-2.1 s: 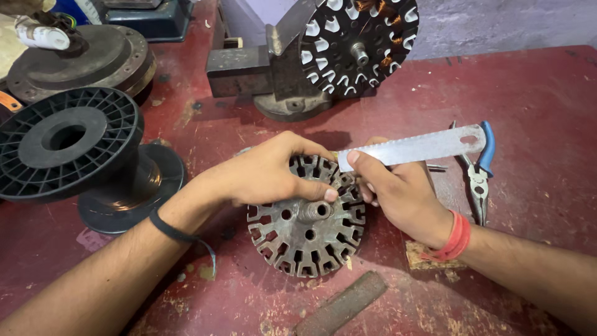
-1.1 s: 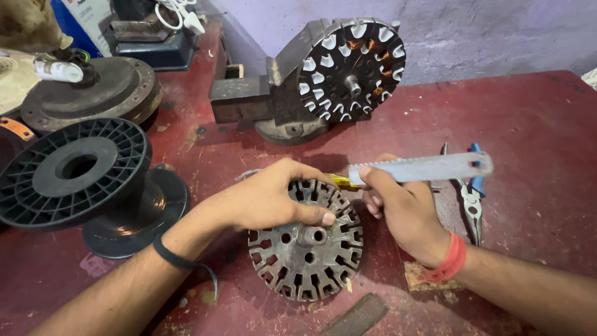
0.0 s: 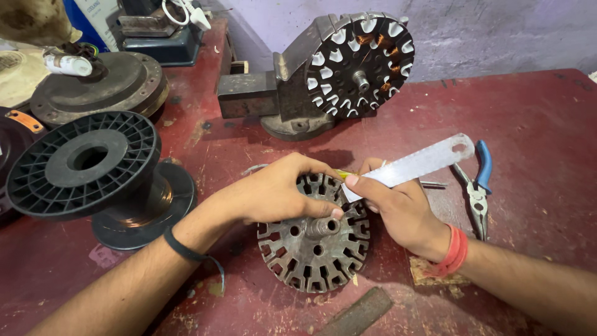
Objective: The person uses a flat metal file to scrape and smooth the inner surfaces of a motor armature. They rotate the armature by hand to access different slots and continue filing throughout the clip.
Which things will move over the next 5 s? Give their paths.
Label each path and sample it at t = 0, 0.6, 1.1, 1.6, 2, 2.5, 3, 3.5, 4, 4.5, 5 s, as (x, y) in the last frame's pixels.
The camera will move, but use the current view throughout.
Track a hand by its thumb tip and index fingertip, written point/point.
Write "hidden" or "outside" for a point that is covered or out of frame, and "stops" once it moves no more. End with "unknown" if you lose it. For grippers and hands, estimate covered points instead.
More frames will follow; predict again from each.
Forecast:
flat serrated metal file blade: (409, 167) (411, 171) (407, 169) (420, 169) (414, 178) (422, 154) (405, 139) (388, 137) stops
right hand: (353, 182)/(364, 198) (355, 182)/(362, 196) (353, 183)/(362, 196) (358, 174)/(359, 173) (361, 178)/(348, 169) (373, 172)/(361, 175) (370, 172)/(359, 186) (355, 179)/(351, 187) (356, 180)/(349, 185) (355, 182)/(353, 188) (353, 182)/(353, 189)

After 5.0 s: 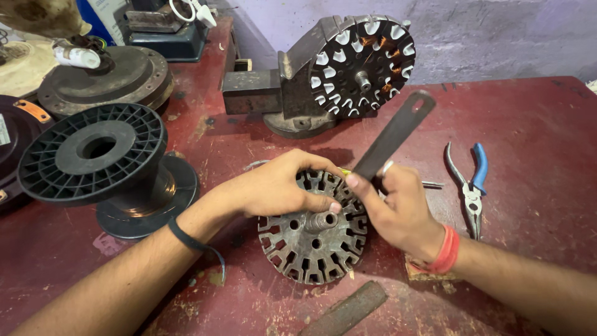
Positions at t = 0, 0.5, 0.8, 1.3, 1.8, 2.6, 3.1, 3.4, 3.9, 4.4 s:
flat serrated metal file blade: (391, 139) (388, 144) (397, 136) (388, 137) (382, 134) (378, 133) (379, 133) (378, 133) (376, 135) (374, 136)
right hand: (352, 179)/(352, 186) (347, 180)/(349, 186) (359, 173)/(356, 181) (351, 179)/(343, 181) (351, 178)/(343, 181) (351, 178)/(341, 181) (349, 176)/(343, 183) (351, 176)/(345, 185) (352, 175)/(342, 181) (348, 174)/(344, 187)

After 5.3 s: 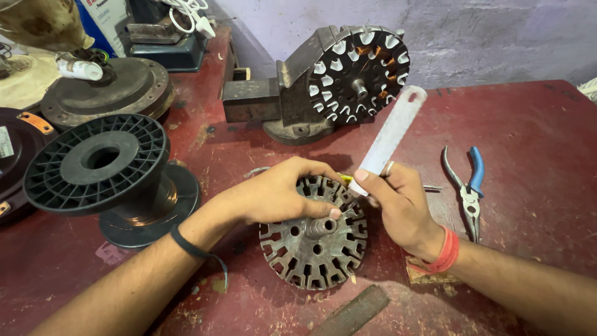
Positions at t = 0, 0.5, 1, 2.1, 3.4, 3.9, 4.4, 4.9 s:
flat serrated metal file blade: (388, 139) (379, 138) (372, 133) (371, 142) (376, 140) (382, 144) (380, 146) (421, 184)
left hand: (338, 218)/(348, 185) (339, 218)/(344, 189) (337, 222)/(350, 193) (337, 222)/(351, 191) (340, 222)/(353, 192) (337, 221)/(353, 193) (333, 220)/(354, 194) (332, 219)/(341, 175)
right hand: (363, 174)/(353, 183) (355, 183)/(347, 181) (351, 180)/(346, 178) (353, 187)/(348, 185) (353, 189)/(349, 183) (354, 190)/(350, 179) (354, 193)/(353, 185) (374, 177)/(370, 164)

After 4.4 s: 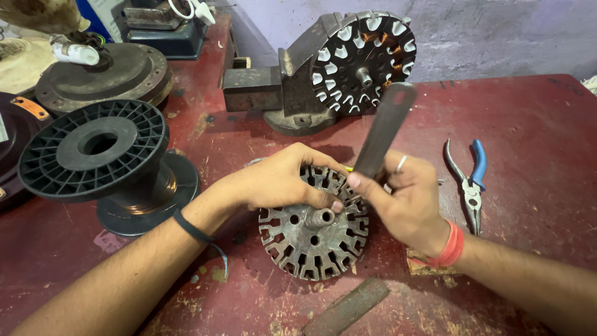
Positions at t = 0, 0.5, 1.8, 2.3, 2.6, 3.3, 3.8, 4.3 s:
bare slotted metal armature: (313, 220) (306, 213) stops
flat serrated metal file blade: (382, 135) (423, 174) (468, 151) (463, 169) (460, 168) (469, 192) (410, 130) (397, 136)
left hand: (333, 210)/(354, 184) (333, 209)/(342, 164) (330, 219)/(328, 186) (335, 225)/(346, 190) (335, 225)/(348, 187) (339, 231)/(352, 195) (335, 222)/(346, 193) (335, 226)/(349, 190)
right hand: (354, 183)/(353, 175) (376, 167)/(372, 154) (414, 173)/(396, 162) (406, 189)/(393, 177) (408, 196)/(393, 183) (408, 209)/(396, 200) (397, 136)/(396, 150) (378, 147)/(369, 152)

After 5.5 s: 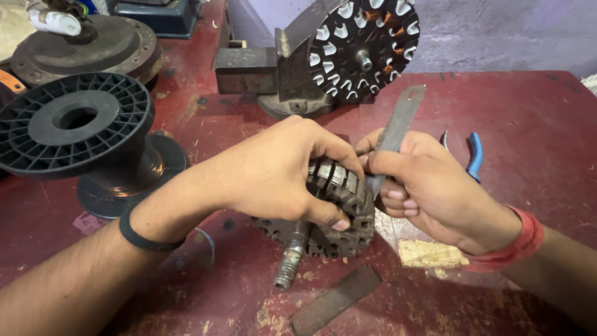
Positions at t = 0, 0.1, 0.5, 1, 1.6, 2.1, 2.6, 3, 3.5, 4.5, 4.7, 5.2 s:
bare slotted metal armature: (313, 205) (315, 205) (310, 201) (309, 197) (303, 191) (310, 209) (308, 213) (308, 212) stops
flat serrated metal file blade: (396, 138) (399, 136) (469, 131) (454, 169) (450, 159) (424, 193) (362, 245) (364, 250) (394, 122) (389, 125) stops
left hand: (340, 231)/(355, 194) (338, 230)/(353, 194) (340, 210)/(350, 175) (340, 197)/(342, 163) (322, 166)/(336, 147) (323, 179)/(335, 167) (314, 188)/(348, 167) (315, 188)/(351, 167) (320, 190)/(354, 163) (330, 189)/(354, 165) stops
right hand: (369, 160)/(358, 163) (372, 162)/(360, 161) (423, 131)/(418, 124) (401, 164)/(422, 142) (387, 165)/(391, 156) (369, 185)/(368, 173) (334, 223)/(343, 202) (335, 232)/(342, 206) (375, 156)/(365, 165) (363, 158)/(363, 159) (366, 156)/(361, 162) (361, 161)/(356, 167)

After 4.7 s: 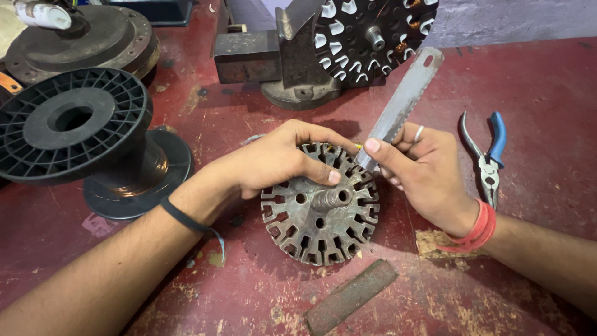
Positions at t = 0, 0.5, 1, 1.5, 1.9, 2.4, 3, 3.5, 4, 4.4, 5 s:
flat serrated metal file blade: (400, 108) (397, 110) (398, 106) (418, 207) (422, 157) (392, 139) (394, 173) (391, 184) (389, 187) (383, 187) (376, 200)
right hand: (373, 143)/(368, 150) (368, 149)/(363, 155) (366, 148)/(359, 150) (378, 188)/(362, 167) (388, 152)/(371, 129) (408, 120)/(386, 82) (376, 188)/(360, 150) (371, 198)/(349, 165) (374, 198)/(350, 167) (363, 190)/(346, 161) (357, 207)/(343, 176)

